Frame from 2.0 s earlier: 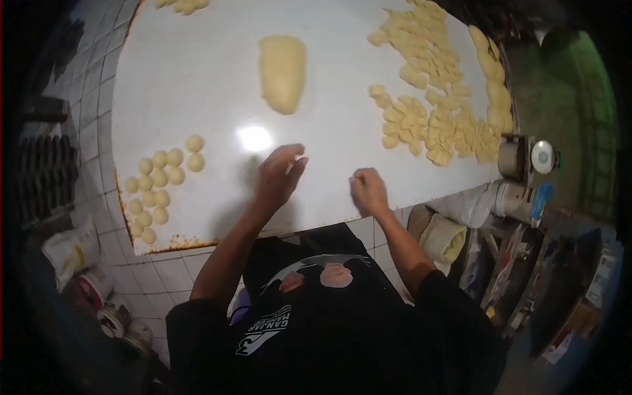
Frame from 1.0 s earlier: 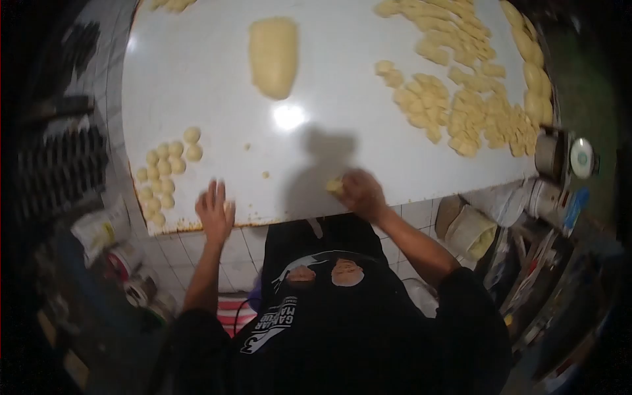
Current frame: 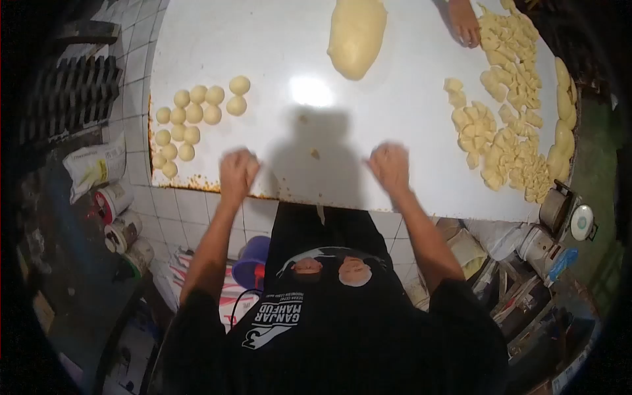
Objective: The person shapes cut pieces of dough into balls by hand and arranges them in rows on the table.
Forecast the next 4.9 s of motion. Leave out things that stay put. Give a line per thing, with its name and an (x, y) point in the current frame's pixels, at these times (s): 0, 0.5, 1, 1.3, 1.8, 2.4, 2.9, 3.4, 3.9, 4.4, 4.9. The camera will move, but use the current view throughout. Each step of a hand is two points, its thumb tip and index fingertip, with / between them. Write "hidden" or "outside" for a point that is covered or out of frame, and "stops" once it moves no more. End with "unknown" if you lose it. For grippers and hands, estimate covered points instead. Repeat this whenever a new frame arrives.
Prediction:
small dough piece: hidden hidden (382, 136) (225, 125) stops
small dough piece: hidden hidden hidden hidden (272, 170) (217, 135) (206, 140) stops
small dough piece: hidden hidden hidden hidden hidden hidden hidden (436, 153) (439, 174) (364, 167) hidden
left hand: (261, 161)/(256, 156) (286, 153)/(279, 153) (252, 171)/(248, 165) (236, 178)/(228, 166) (238, 211)/(221, 199) (219, 201)/(207, 188) (333, 174)/(336, 157) (438, 182)/(433, 178) (294, 190)/(290, 172) (266, 172)/(261, 169) (286, 163)/(282, 155)
right hand: (364, 161)/(375, 158) (362, 153)/(371, 151) (363, 146)/(370, 128) (210, 142)/(206, 123) (246, 190)/(247, 182) (189, 165)/(193, 142) (426, 175)/(431, 177) (439, 172)/(440, 164) (439, 176)/(439, 172) (348, 165)/(357, 159) (292, 127)/(297, 120)

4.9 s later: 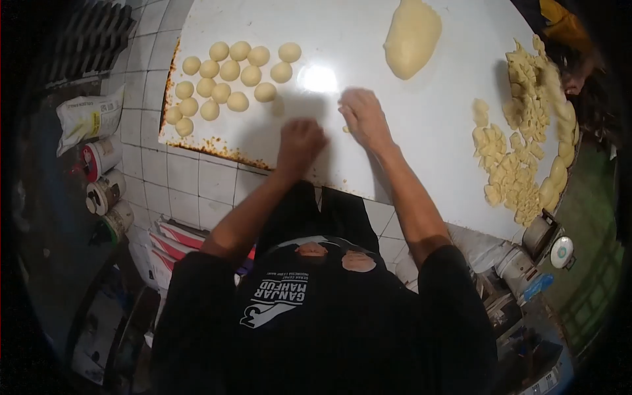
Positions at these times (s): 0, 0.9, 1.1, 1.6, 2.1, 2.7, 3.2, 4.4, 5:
small dough piece: hidden hidden (399, 156) (302, 71) stops
small dough piece: hidden hidden hidden hidden hidden hidden (413, 185) hidden (424, 178)
left hand: (321, 143)/(321, 134) (296, 138)/(294, 136) (313, 149)/(312, 146) (245, 139)/(244, 128) (409, 165)/(418, 145) (414, 186)/(410, 185) (375, 166)/(389, 150) (381, 177)/(378, 174) (371, 179)/(376, 170)
right hand: (341, 108)/(347, 102) (391, 144)/(404, 145) (386, 162)/(392, 155) (302, 110)/(317, 85) (485, 161)/(490, 156) (478, 178)/(493, 172) (412, 183)/(425, 177) (409, 176)/(418, 175) (419, 181)/(427, 171)

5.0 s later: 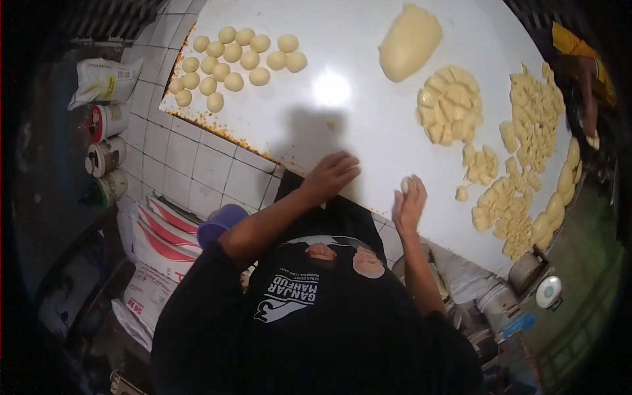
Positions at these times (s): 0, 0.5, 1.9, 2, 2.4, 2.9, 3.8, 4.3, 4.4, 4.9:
small dough piece: (406, 186) (321, 58) stops
small dough piece: hidden (349, 167) (316, 83) stops
small dough piece: (461, 194) (461, 194) (461, 194) (462, 194) (389, 178) hidden hidden hidden hidden hidden
left hand: (348, 175)/(354, 167) (307, 150)/(305, 132) (452, 84)/(449, 66) (459, 139)/(450, 134) (399, 182)/(399, 175) (362, 177)/(363, 172) (369, 157)/(368, 150) (362, 134)/(357, 130) (342, 158)/(341, 150) (361, 143)/(357, 139)
right hand: (400, 188)/(409, 177) (326, 169)/(334, 154) (439, 201)/(450, 207) (458, 192)/(470, 195) (473, 178)/(484, 176) (378, 179)/(386, 173) (379, 150)/(387, 150) (396, 131)/(401, 134) (378, 171)/(388, 168) (373, 138)/(384, 141)

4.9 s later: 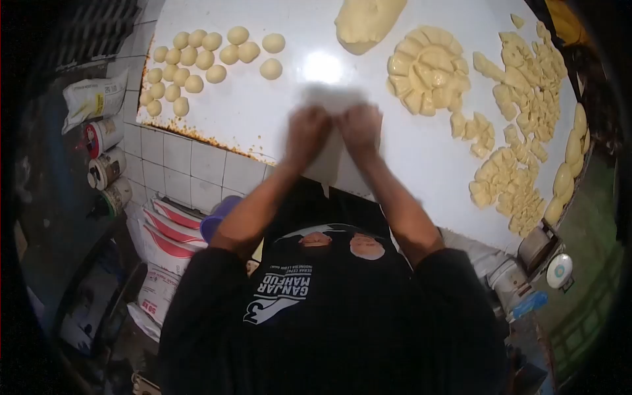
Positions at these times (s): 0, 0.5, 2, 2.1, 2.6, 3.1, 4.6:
small dough piece: hidden (373, 127) (236, 74) stops
left hand: (328, 124)/(322, 120) (287, 152)/(291, 143) (253, 156)/(252, 142) (261, 161)/(260, 147) (283, 183)/(282, 173) (221, 167)/(215, 156) (370, 163)/(370, 158)
right hand: (339, 117)/(352, 119) (358, 136)/(362, 121) (308, 149)/(318, 141) (311, 140)/(316, 130) (305, 145)/(313, 138) (314, 136)/(309, 110) (457, 152)/(470, 146)

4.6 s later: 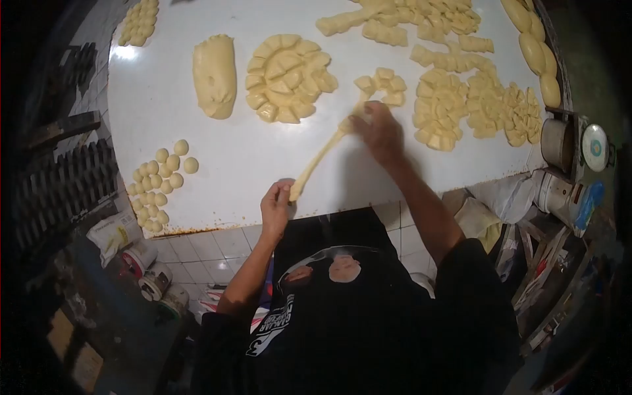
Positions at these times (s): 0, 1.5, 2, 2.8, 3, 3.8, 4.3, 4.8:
small dough piece: (350, 124) hidden (272, 130) hidden hidden (172, 199) stops
small dough piece: (295, 191) hidden hidden hidden hidden hidden (169, 217) (169, 217)
left hand: (289, 187)/(292, 182) (258, 203)/(252, 200) (214, 158)/(209, 153) (230, 198)/(225, 195) (239, 199)/(235, 201) (197, 224)/(190, 216) (203, 195)/(187, 180) (327, 191)/(332, 187)
right hand: (354, 123)/(365, 107) (266, 197)/(271, 188) (247, 141)/(251, 134) (262, 174)/(268, 171) (272, 193)/(274, 183) (162, 215)/(153, 204) (358, 133)/(370, 135) (368, 156)/(381, 149)

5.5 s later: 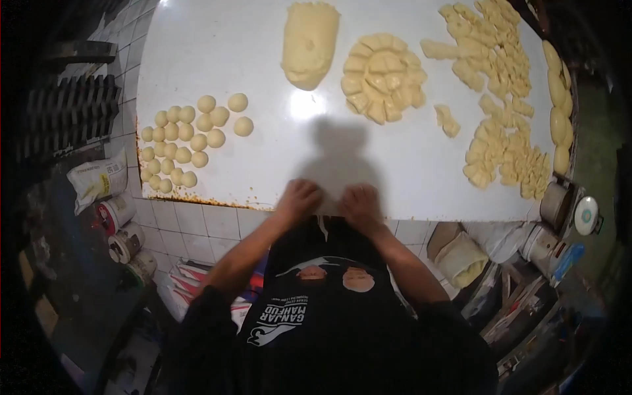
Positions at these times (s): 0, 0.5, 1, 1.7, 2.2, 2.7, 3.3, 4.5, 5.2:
small dough piece: hidden hidden hidden hidden hidden (278, 113) (257, 111) stops
small dough piece: hidden hidden hidden hidden hidden (272, 170) (211, 165) stops
left hand: (314, 190)/(313, 179) (308, 147)/(302, 146) (285, 174)/(285, 167) (297, 155)/(293, 144) (295, 181)/(292, 178) (284, 174)/(281, 162) (333, 169)/(335, 152) (314, 182)/(311, 176) (307, 189)/(300, 184)
right hand: (341, 186)/(351, 177) (345, 156)/(355, 150) (312, 66)/(315, 64) (318, 143)/(326, 142) (333, 169)/(339, 162) (261, 121)/(269, 101) (446, 127)/(458, 119) (314, 157)/(328, 152) (326, 175)/(334, 170)

